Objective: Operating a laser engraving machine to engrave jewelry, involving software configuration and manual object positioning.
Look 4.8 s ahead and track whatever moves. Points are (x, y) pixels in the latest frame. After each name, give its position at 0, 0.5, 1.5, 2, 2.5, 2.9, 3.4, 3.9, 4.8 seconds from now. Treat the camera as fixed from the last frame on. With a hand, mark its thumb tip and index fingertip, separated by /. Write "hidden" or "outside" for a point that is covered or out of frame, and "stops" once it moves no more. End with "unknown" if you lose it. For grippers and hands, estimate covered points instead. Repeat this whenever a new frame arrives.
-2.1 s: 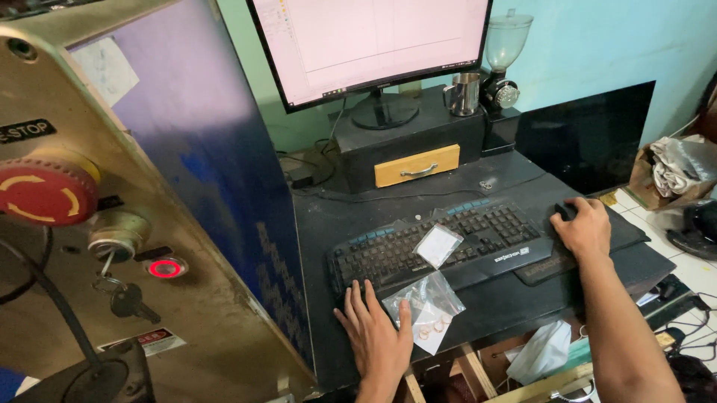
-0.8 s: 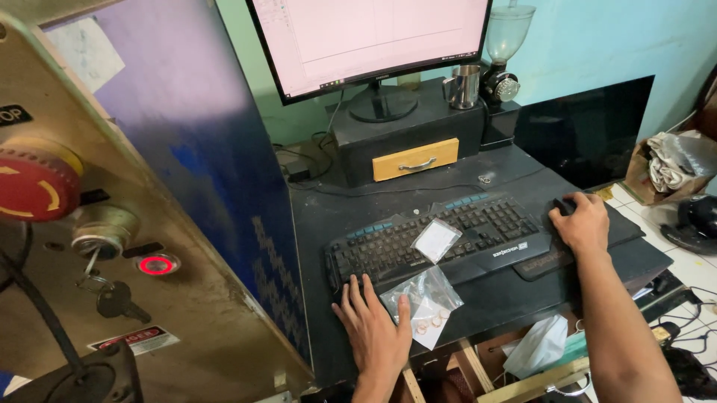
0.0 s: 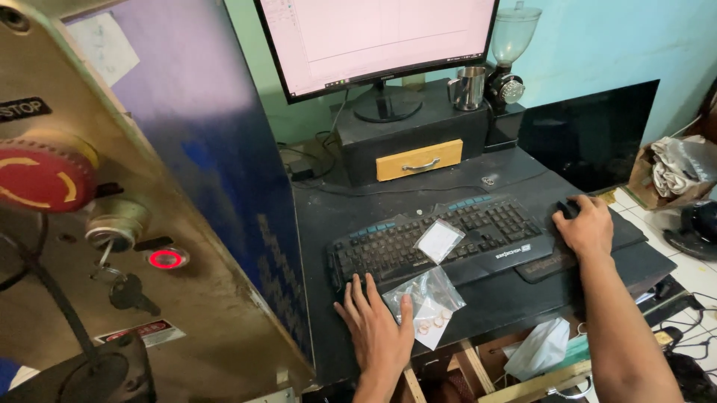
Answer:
left hand: (405, 294)/(366, 276) (406, 299)/(361, 274) (394, 325)/(353, 281) (398, 329)/(344, 269) (404, 323)/(357, 277) (407, 296)/(363, 274) stops
right hand: (557, 211)/(570, 198) (415, 248)/(408, 229) unknown

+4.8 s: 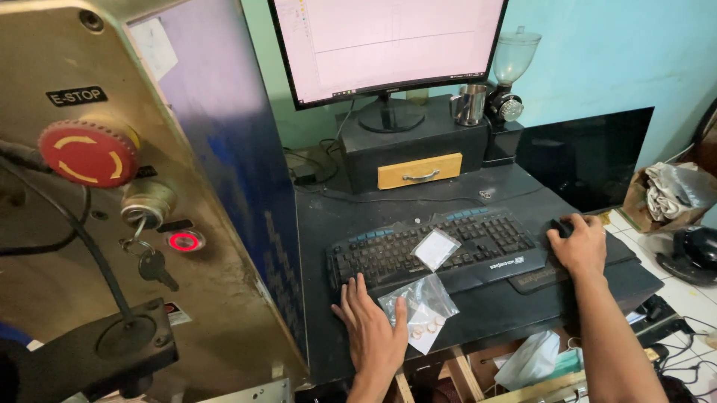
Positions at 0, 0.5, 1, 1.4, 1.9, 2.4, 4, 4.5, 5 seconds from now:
left hand: (399, 297)/(359, 276) (399, 298)/(360, 276) (400, 296)/(360, 276) (401, 298)/(361, 276) (400, 297)/(361, 276) (399, 298)/(361, 277) outside outside outside
right hand: (552, 228)/(564, 219) (550, 228)/(558, 216) (549, 225)/(557, 215) (554, 226)/(565, 212) (553, 227)/(563, 216) (552, 228)/(563, 214) (336, 291)/(341, 269) outside outside

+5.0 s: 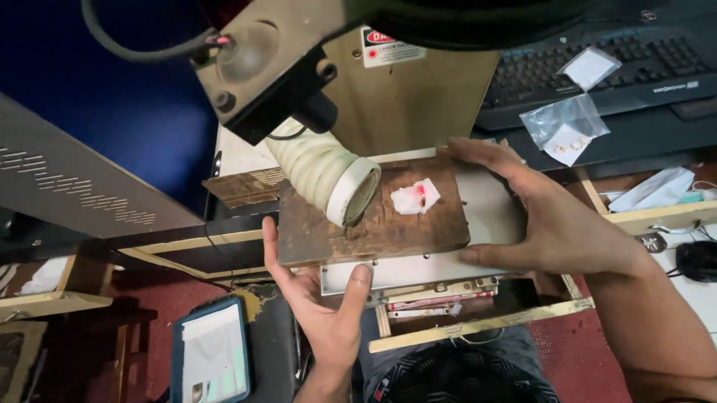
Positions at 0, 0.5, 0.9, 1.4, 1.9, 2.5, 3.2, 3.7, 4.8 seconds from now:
left hand: (358, 262)/(267, 222) (356, 259)/(271, 215) (358, 259)/(276, 217) (356, 263)/(269, 219) (293, 270)/(273, 247) (299, 266)/(303, 252) (302, 264)/(301, 247) (299, 267)/(291, 245) (338, 260)/(294, 219)
right hand: (465, 258)/(452, 147) (464, 258)/(449, 152) (464, 257)/(449, 151) (466, 258)/(453, 156) (514, 138)/(534, 101) (517, 124)/(537, 98) (519, 124)/(540, 91) (520, 123)/(543, 94) (519, 125)/(537, 100)

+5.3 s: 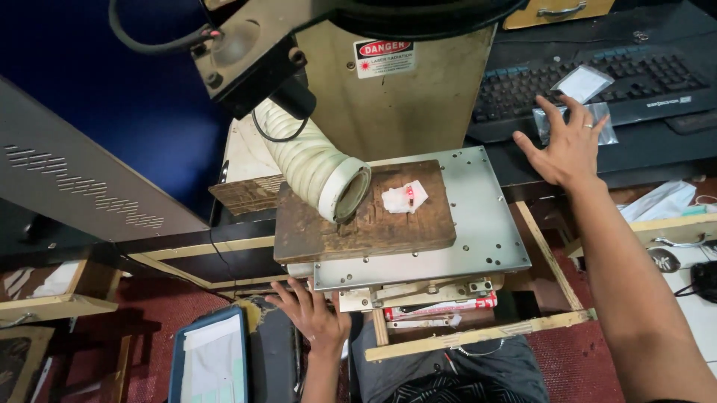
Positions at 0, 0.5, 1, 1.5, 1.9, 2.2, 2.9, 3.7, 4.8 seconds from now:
left hand: (333, 292)/(309, 283) (322, 286)/(298, 261) (340, 270)/(294, 215) (338, 258)/(296, 214) (337, 290)/(300, 234) (334, 293)/(315, 271) (333, 297)/(309, 272) (339, 235)/(295, 199) (342, 240)/(292, 205)

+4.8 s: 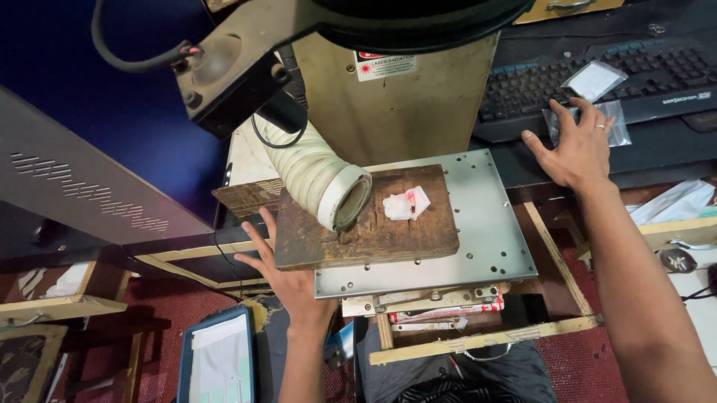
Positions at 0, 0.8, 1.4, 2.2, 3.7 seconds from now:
left hand: (343, 246)/(293, 210) (328, 297)/(312, 271) (319, 294)/(309, 275) (308, 267)/(299, 236) (309, 263)/(306, 266)

